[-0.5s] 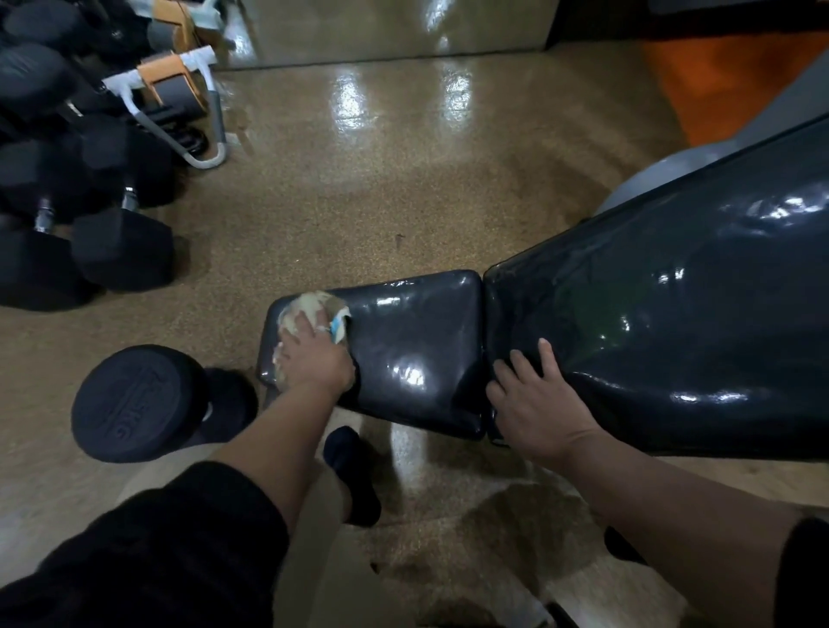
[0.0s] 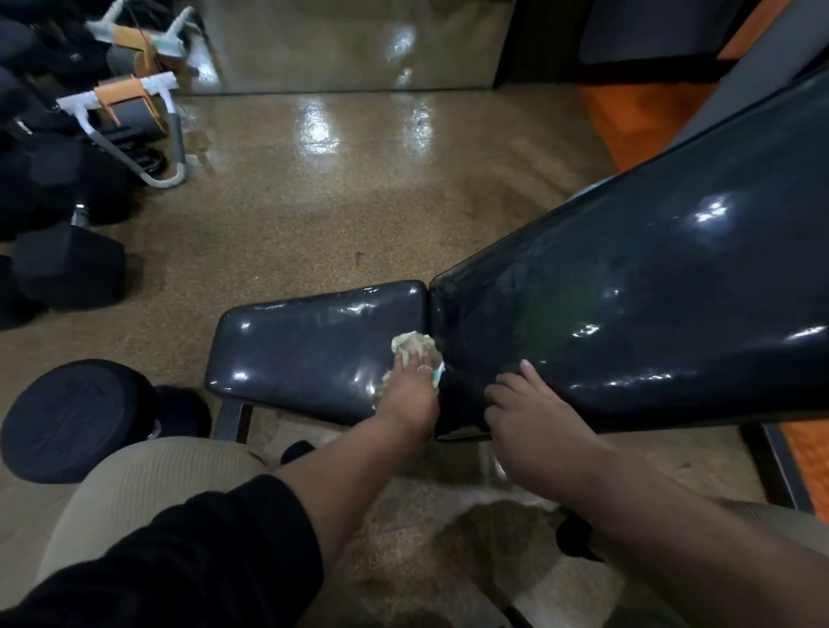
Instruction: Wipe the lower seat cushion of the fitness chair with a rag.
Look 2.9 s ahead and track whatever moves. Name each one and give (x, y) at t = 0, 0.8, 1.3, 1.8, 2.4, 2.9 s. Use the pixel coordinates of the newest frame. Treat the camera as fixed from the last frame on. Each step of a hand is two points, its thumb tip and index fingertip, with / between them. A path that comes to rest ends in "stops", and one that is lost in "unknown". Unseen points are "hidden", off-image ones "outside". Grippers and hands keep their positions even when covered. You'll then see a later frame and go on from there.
beige rag with blue and white patch: (414, 359) (460, 380) (489, 303) (424, 351) (284, 357) (64, 418)
left hand: (423, 398)/(422, 358) (458, 375)/(452, 371) (492, 296)/(489, 281) (416, 344)/(417, 340) (262, 350)/(271, 346) (24, 416)/(12, 414)
right hand: (504, 441)/(503, 441) (537, 404)/(529, 404) (514, 406)/(514, 390) (511, 404)/(511, 395) (328, 342)/(320, 336) (108, 383)/(96, 387)

